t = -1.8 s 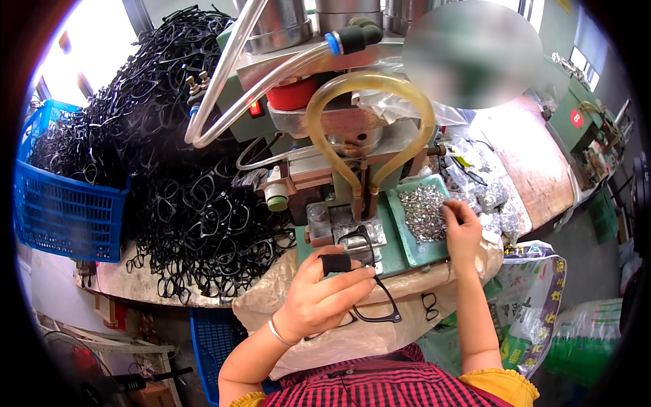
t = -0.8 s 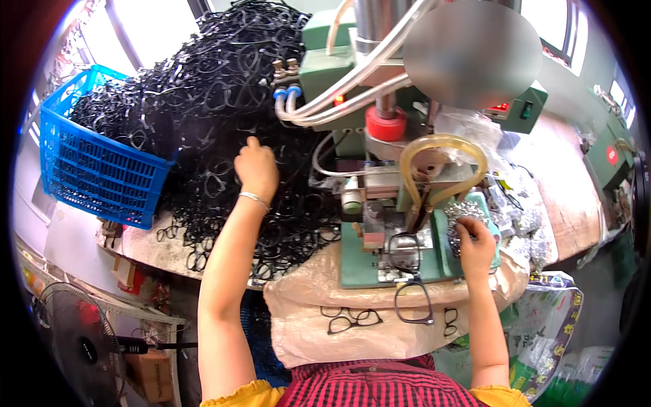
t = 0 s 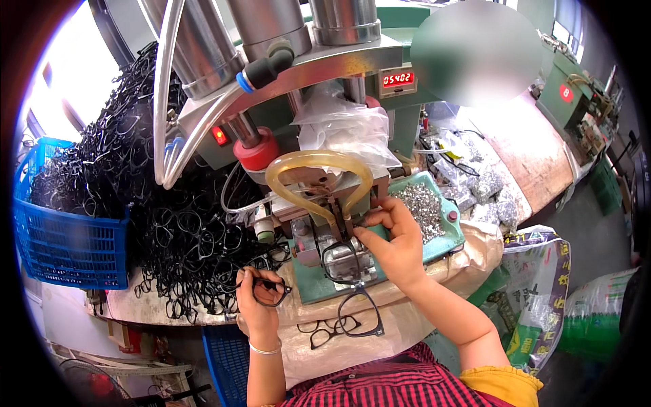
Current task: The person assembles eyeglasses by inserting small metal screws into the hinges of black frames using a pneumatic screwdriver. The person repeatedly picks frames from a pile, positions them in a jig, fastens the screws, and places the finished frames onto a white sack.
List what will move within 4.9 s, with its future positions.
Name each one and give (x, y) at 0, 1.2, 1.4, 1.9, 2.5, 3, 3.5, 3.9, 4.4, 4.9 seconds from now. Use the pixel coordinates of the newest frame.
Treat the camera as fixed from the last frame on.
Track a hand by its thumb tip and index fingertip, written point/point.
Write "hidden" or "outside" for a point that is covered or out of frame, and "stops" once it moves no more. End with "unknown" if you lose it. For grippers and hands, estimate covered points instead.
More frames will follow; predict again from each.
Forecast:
black eyeglass frame: (267, 290) (353, 289) (353, 289) (353, 289) (353, 289) hidden hidden hidden hidden hidden
black eyeglass frame: hidden hidden hidden hidden (259, 264) (349, 291) stops
black eyeglass frame: hidden hidden hidden hidden hidden hidden hidden hidden (209, 271) (250, 267)
left hand: (241, 271)/(253, 274) (320, 317)/(328, 318) (218, 311)/(215, 308) (203, 242)/(208, 239) (235, 266)/(241, 261) (348, 298)/(350, 293) (352, 314)/(350, 301) (205, 250)/(201, 246) (211, 272)/(214, 270) (232, 276)/(236, 266)
right hand: (358, 232)/(368, 203) (413, 209)/(413, 206) (439, 212)/(435, 207) (443, 236)/(444, 230) (357, 232)/(367, 200) (408, 225)/(408, 211) (415, 205)/(414, 199) (414, 202)/(414, 196) (422, 232)/(422, 226) (357, 235)/(366, 202)

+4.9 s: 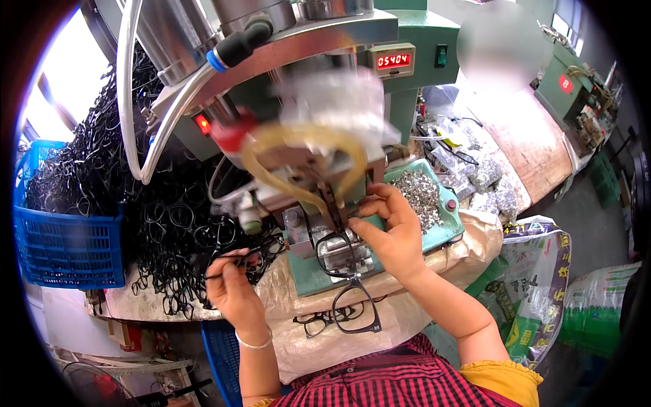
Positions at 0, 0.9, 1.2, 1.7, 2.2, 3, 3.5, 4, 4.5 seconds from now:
black eyeglass frame: (242, 260) (349, 284) (348, 282) (348, 282) (348, 282) hidden hidden hidden hidden
black eyeglass frame: hidden hidden hidden hidden (265, 277) (347, 283) stops
left hand: (225, 270)/(228, 260) (354, 295)/(359, 282) (172, 264)/(171, 261) (147, 215)/(145, 214) (245, 258)/(256, 260) (353, 269)/(363, 281) (302, 304)/(302, 296) (179, 207)/(179, 201) (211, 255)/(217, 246)
right hand: (353, 224)/(362, 190) (406, 198)/(403, 190) (428, 202)/(427, 198) (454, 230)/(454, 223) (356, 219)/(362, 192) (410, 208)/(413, 195) (444, 199)/(441, 195) (403, 206)/(403, 200) (393, 229)/(394, 220)

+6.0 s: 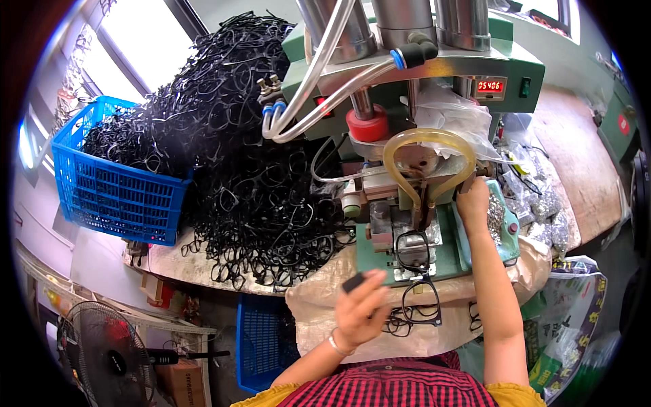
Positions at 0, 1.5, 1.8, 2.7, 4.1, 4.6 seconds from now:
black eyeglass frame: hidden (255, 253) (300, 245) (415, 280) stops
black eyeglass frame: hidden hidden hidden hidden (303, 223) (340, 211)
left hand: (383, 298)/(381, 282) (257, 232)/(260, 239) (284, 246)/(287, 239) (413, 288)/(424, 280) (296, 220)/(297, 213) (324, 226)/(319, 217)
right hand: (462, 173)/(460, 176) (484, 236)/(483, 230) (424, 227)/(427, 216) (500, 230)/(508, 213) (453, 231)/(456, 223) (420, 226)/(435, 198)

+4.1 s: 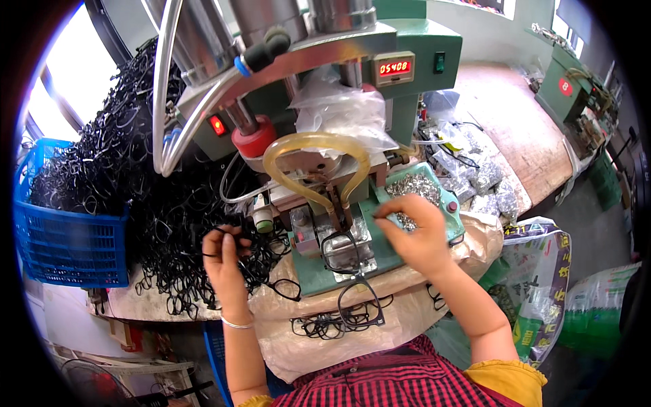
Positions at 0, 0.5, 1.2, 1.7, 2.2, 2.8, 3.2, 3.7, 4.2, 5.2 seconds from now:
black eyeglass frame: (234, 240) (254, 227) (332, 270) (355, 280) (350, 279) (350, 279) (350, 279) hidden hidden hidden
black eyeglass frame: hidden hidden hidden hidden hidden (232, 251) (235, 266) (350, 278) stops
left hand: (227, 239)/(227, 232) (240, 246)/(235, 237) (329, 285)/(331, 279) (358, 290)/(362, 280) (274, 288)/(269, 277) (228, 252)/(231, 250) (230, 264)/(232, 256) (349, 290)/(358, 278) (230, 289)/(229, 286) (237, 255)/(239, 252)
right hand: (386, 223)/(388, 215) (348, 226)/(360, 193) (367, 234)/(367, 197) (421, 221)/(425, 212) (412, 201)/(411, 197) (390, 223)/(390, 207) (350, 226)/(363, 187) (416, 210)/(419, 203) (419, 208)/(417, 202) (357, 220)/(363, 193)

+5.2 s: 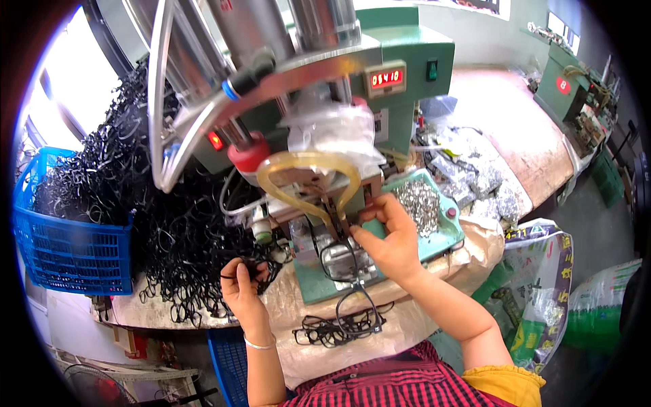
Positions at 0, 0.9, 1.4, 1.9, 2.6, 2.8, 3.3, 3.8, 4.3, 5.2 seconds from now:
black eyeglass frame: (252, 270) (329, 301) (343, 290) (346, 290) (346, 290) (346, 290) (346, 290) hidden hidden hidden
black eyeglass frame: hidden hidden hidden hidden (222, 255) (239, 269) (232, 239) (246, 248) (239, 217) (231, 216)
left hand: (240, 262)/(242, 259) (335, 299)/(339, 295) (358, 294)/(364, 282) (226, 246)/(232, 235) (219, 248)/(221, 252) (226, 261)/(228, 260) (242, 249)/(242, 234) (253, 259)/(254, 250) (243, 234)/(245, 221) (247, 242)/(240, 227)
right hand: (357, 226)/(363, 200) (353, 230)/(359, 204) (437, 200)/(434, 195) (407, 216)/(406, 208) (390, 231)/(388, 225) (358, 224)/(362, 205) (342, 231)/(353, 193) (341, 235)/(356, 198) (341, 234)/(353, 193) (408, 207)/(411, 200)

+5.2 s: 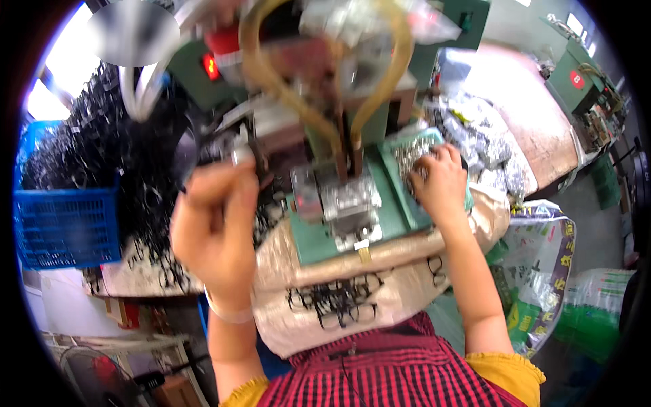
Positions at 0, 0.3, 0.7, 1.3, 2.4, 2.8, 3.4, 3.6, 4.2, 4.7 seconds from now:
black eyeglass frame: (222, 163) (223, 211) (225, 166) (233, 186) (222, 176) (357, 250) stops
black eyeglass frame: hidden hidden hidden hidden hidden hidden hidden hidden (329, 300) (257, 246)
left hand: (239, 192)/(231, 174) (213, 225)/(216, 202) (230, 177)/(233, 160) (253, 200)/(246, 183) (232, 196)/(230, 182) (355, 260)/(360, 252) (343, 308)/(348, 281) (352, 309)/(350, 295) (315, 298)/(318, 290) (237, 227)/(251, 211)
right hand: (417, 167)/(422, 161) (432, 167)/(430, 162) (396, 178)/(396, 168) (355, 191)/(360, 168) (352, 188)/(365, 152) (417, 167)/(424, 128) (426, 178)/(430, 175) (424, 172)/(425, 170) (433, 201)/(433, 192) (360, 185)/(371, 148)

